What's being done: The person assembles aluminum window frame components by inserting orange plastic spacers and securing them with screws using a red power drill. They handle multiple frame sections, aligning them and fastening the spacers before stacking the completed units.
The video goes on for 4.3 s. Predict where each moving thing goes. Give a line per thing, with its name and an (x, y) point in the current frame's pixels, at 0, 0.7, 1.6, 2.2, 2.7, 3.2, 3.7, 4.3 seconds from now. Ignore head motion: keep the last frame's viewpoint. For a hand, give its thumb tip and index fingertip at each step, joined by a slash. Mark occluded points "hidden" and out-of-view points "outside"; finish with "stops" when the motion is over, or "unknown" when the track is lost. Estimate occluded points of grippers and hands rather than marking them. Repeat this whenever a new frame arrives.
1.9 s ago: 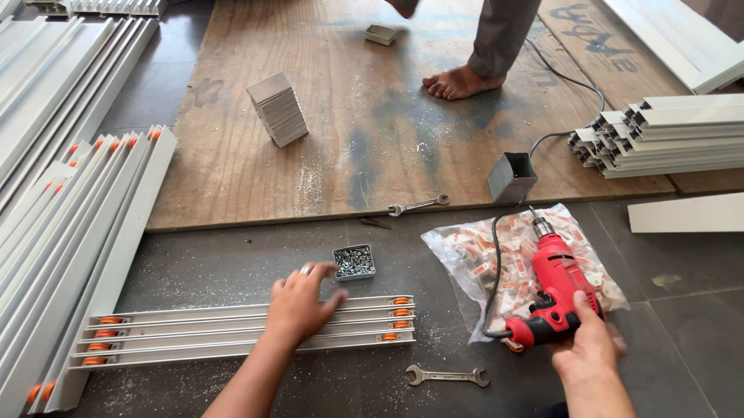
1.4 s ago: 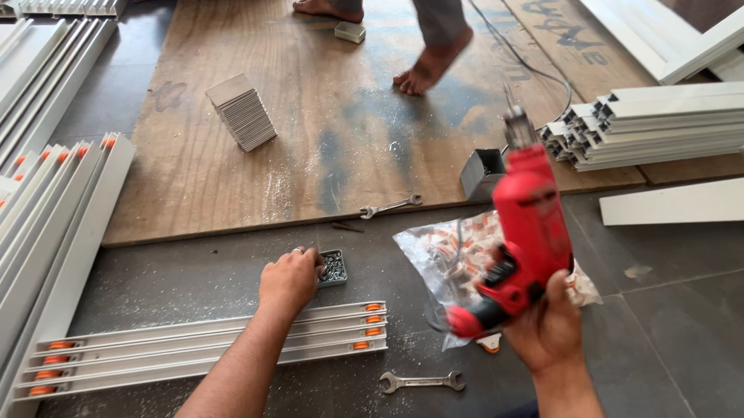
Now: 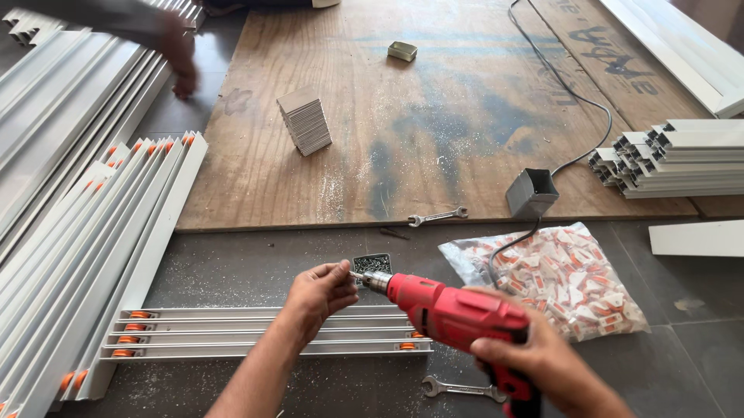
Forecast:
red power drill: (459, 318) (488, 327) (449, 330) (449, 330) (438, 338) (429, 338) (430, 337) (415, 334)
left hand: (343, 264)/(349, 273) (402, 373)/(411, 330) (401, 367)/(411, 333) (402, 367)/(414, 335) (392, 366)/(392, 300) stops
right hand: (481, 350)/(471, 296) (489, 353)/(485, 303) (454, 367)/(448, 316) (453, 366)/(445, 308) (451, 375)/(441, 314) (458, 377)/(429, 319) (460, 377)/(433, 316) (439, 363)/(421, 317)

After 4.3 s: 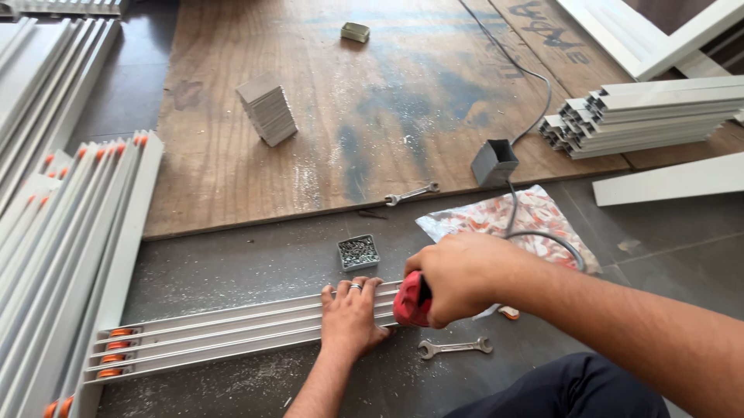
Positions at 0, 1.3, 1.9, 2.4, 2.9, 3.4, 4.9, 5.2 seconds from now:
red power drill: (413, 300) (480, 265) (465, 272) (457, 281) (471, 274) (465, 276) (439, 275) (424, 281)
left hand: (387, 336)/(376, 278) (341, 260)/(337, 255) (351, 242)/(350, 241) (340, 248)/(347, 251) (378, 300)/(377, 267) (394, 329)/(394, 290) stops
right hand: (441, 320)/(417, 284) (487, 266)/(479, 265) (478, 282)/(461, 263) (476, 294)/(456, 271) (484, 297)/(465, 252) (471, 300)/(458, 257) (458, 301)/(440, 261) (449, 307)/(426, 262)

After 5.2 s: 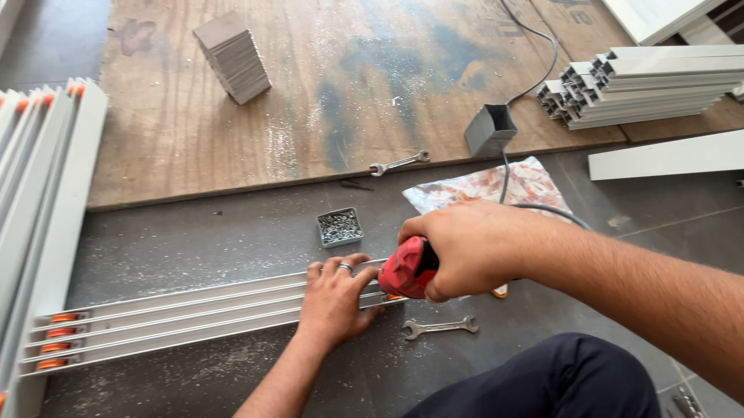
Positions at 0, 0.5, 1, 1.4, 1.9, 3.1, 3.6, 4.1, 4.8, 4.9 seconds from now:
red power drill: (408, 267) (406, 268) (405, 269) (402, 270) (400, 266) (428, 271) (504, 205) (477, 233) (445, 254) (439, 256)
left hand: (377, 310)/(376, 270) (376, 309)/(373, 266) (377, 309)/(372, 262) (376, 309)/(371, 261) (378, 308)/(370, 257) (371, 313)/(363, 250) (370, 271)/(350, 241) (330, 224)/(324, 220) (323, 215)/(325, 212) (320, 213)/(323, 212)
right hand: (436, 299)/(411, 245) (444, 297)/(410, 252) (444, 294)/(407, 251) (443, 292)/(404, 250) (439, 283)/(400, 249) (457, 303)/(420, 248) (532, 214)/(511, 189) (498, 236)/(478, 234) (465, 259)/(446, 242) (461, 261)/(443, 246)

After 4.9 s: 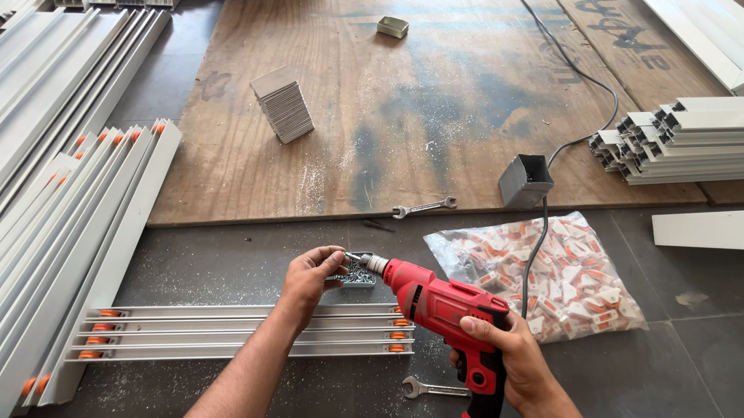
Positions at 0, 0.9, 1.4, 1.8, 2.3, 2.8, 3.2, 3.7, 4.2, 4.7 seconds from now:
red power drill: (448, 311) (473, 326) (516, 300) (445, 302) (420, 301) (413, 298) (409, 296) (395, 298) (383, 312) (480, 283)
left hand: (339, 253)/(344, 252) (336, 269)/(343, 262) (383, 364)/(378, 285) (374, 355)/(385, 300) (370, 353)/(391, 304) (375, 351)/(388, 305) (377, 353)/(386, 304) (379, 355)/(380, 293) (382, 355)/(380, 296) (380, 331)/(361, 273)
right hand: (468, 321)/(456, 299) (496, 349)/(480, 313) (533, 343)/(517, 271) (453, 348)/(443, 273) (429, 343)/(422, 275) (426, 338)/(413, 277) (413, 333)/(411, 273) (411, 335)/(402, 278) (415, 336)/(380, 296) (494, 311)/(482, 264)

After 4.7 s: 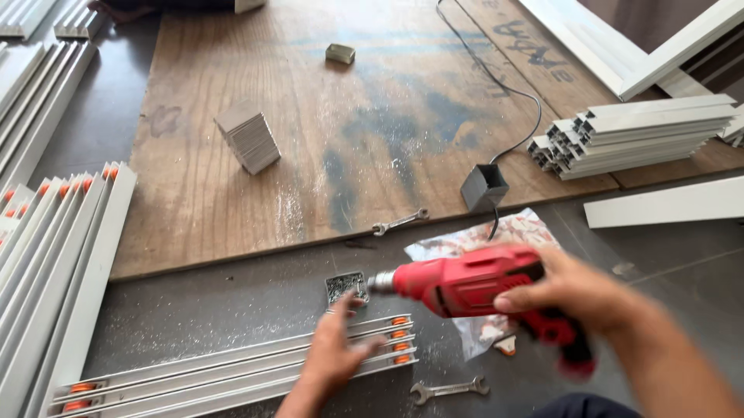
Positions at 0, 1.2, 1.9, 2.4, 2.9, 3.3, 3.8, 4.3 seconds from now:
red power drill: (479, 282) (446, 293) (432, 313) (493, 288) (444, 283) (428, 287) (418, 287) (400, 295)
left hand: (382, 342)/(354, 290) (325, 270)/(330, 263) (320, 262)/(327, 267) (389, 322)/(389, 297) (394, 347)/(387, 308) (392, 345)/(382, 305) stops
right hand: (498, 304)/(475, 265) (473, 298)/(455, 281) (457, 326)/(442, 296) (510, 308)/(491, 260) (446, 304)/(429, 261) (436, 312)/(416, 268) (434, 311)/(419, 268) (430, 317)/(405, 272)

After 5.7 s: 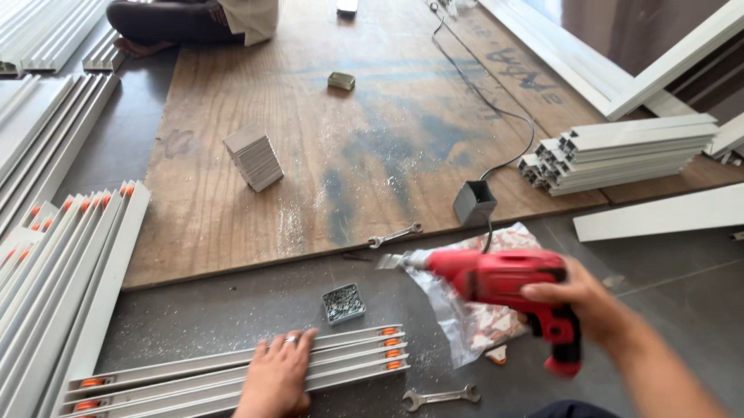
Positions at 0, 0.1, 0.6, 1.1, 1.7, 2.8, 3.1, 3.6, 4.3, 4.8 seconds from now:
red power drill: (509, 280) (528, 287) (528, 302) (508, 279) stops
set of four aluminum rails with orange rollers: (235, 379) (235, 379) (245, 376) (267, 357) (387, 192) (387, 155) stops
bundle of aluminum rails with orange rollers: (87, 304) (87, 304) (87, 304) (87, 304) (87, 304) (87, 304) (87, 304) (60, 314) (208, 233) (310, 163)
left hand: (293, 393)/(307, 327) (279, 401)/(291, 329) (258, 395)/(273, 339) (245, 381)/(277, 325) (313, 272)/(307, 217) (70, 366)/outside (68, 370)/outside (57, 369)/outside (211, 238)/(214, 248) (338, 165)/(287, 151)
right hand: (531, 292)/(503, 266) (551, 291)/(533, 279) (544, 308)/(547, 319) (393, 343)/(389, 325) (400, 254)/(440, 244) (181, 333)/(192, 286) (177, 351)/(184, 303) (166, 355)/(178, 306) (250, 286)/(263, 272) (365, 247)/(371, 238)

